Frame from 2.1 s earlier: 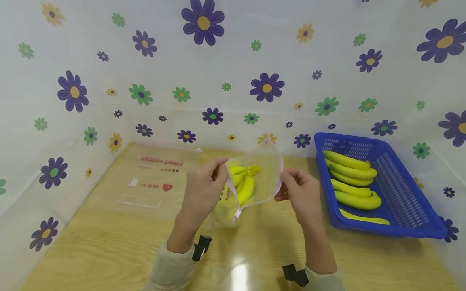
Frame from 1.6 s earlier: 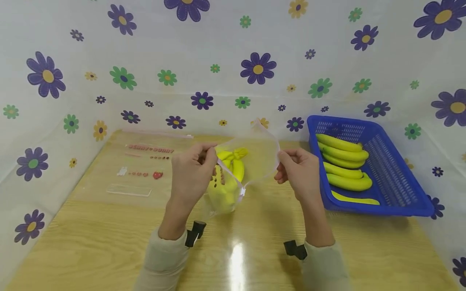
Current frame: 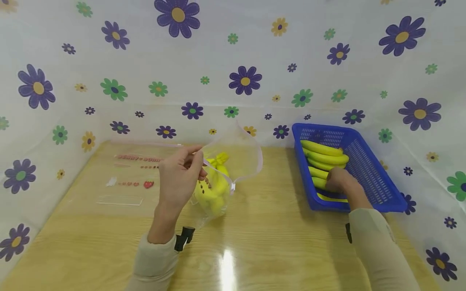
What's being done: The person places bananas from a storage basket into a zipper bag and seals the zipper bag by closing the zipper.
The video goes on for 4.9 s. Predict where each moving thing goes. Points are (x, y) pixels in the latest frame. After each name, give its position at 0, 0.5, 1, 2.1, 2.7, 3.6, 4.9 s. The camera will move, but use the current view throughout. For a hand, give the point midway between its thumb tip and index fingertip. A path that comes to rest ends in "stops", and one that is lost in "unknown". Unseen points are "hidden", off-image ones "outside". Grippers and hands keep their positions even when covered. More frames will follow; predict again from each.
yellow banana: (322, 184) (318, 183) hidden (305, 145) (282, 154) (261, 153) (256, 162)
left hand: (198, 150) (198, 151) (199, 151) (200, 151) (201, 152) (202, 153) (215, 158)

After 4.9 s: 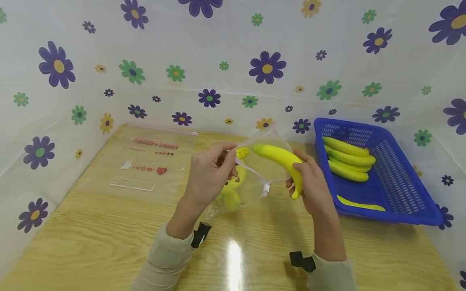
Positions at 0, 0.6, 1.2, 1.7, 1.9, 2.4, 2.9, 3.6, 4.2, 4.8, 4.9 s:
clear zipper bag with red print: (246, 172) (247, 172) (248, 172) (247, 172) (247, 172) (246, 171) (243, 170) (238, 169) stops
yellow banana: (283, 159) (271, 167) (270, 165) (263, 163) (258, 166) (257, 168) (249, 167) (247, 168) stops
left hand: (231, 151) (230, 149) (230, 150) (229, 150) (230, 149) (228, 148) (223, 147) (217, 145) (210, 144) (205, 139) (206, 140)
right hand: (284, 156) (281, 157) (279, 158) (280, 158) (279, 158) (274, 157) (267, 153) (256, 154) (253, 153) (256, 151) (257, 152)

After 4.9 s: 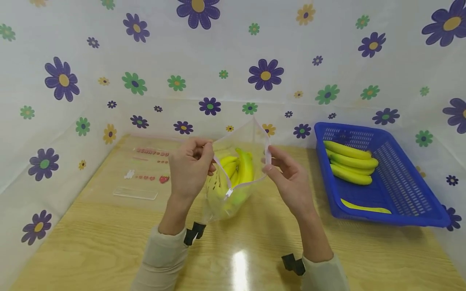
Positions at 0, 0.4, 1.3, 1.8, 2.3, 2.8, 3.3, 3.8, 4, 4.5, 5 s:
yellow banana: (351, 176) (351, 176) (351, 176) (351, 176) (340, 172) (340, 174) (340, 176) (345, 167) (347, 162) (346, 140) (328, 149)
left hand: (207, 145) (207, 147) (213, 147) (210, 147) (209, 147) (210, 147) (211, 147) (212, 147) (212, 147) (216, 148) (218, 148)
right hand: (257, 156) (261, 158) (287, 154) (331, 160) (333, 167) (333, 167) (332, 176) unknown

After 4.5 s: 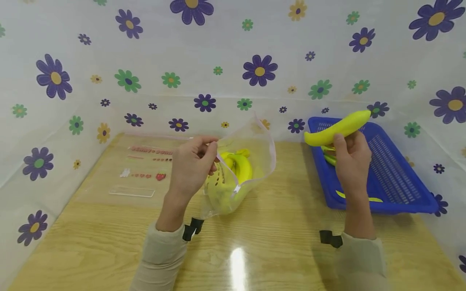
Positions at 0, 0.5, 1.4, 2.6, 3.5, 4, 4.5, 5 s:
yellow banana: (339, 132) (321, 141) (288, 153) (244, 171) (248, 169) stops
right hand: (323, 132) (315, 138) (282, 147) (283, 147) (278, 149) stops

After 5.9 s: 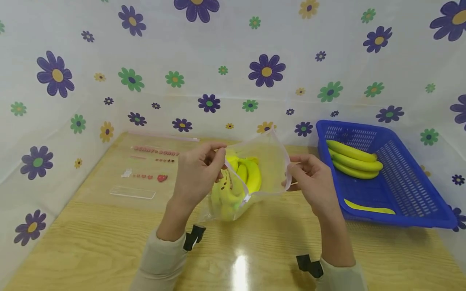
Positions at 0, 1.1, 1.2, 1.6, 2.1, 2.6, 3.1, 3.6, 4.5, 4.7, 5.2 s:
right hand: (278, 161) (276, 163) (276, 163) (274, 159) (273, 161) (273, 166) (271, 163) (270, 161) (269, 158) (270, 157) (273, 158)

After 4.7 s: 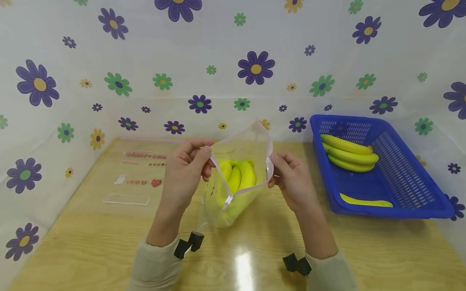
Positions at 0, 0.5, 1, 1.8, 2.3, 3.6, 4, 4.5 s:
clear zipper bag with red print: (236, 176) (234, 180) (232, 185) (235, 187) (240, 184) (243, 172) (244, 167) (242, 170)
left hand: (207, 146) (213, 150) (219, 155) (236, 159) (216, 155) (199, 162) (197, 157) (194, 159)
right hand: (261, 157) (265, 158) (251, 162) (253, 178) (281, 165) (284, 150) (286, 146) (288, 144)

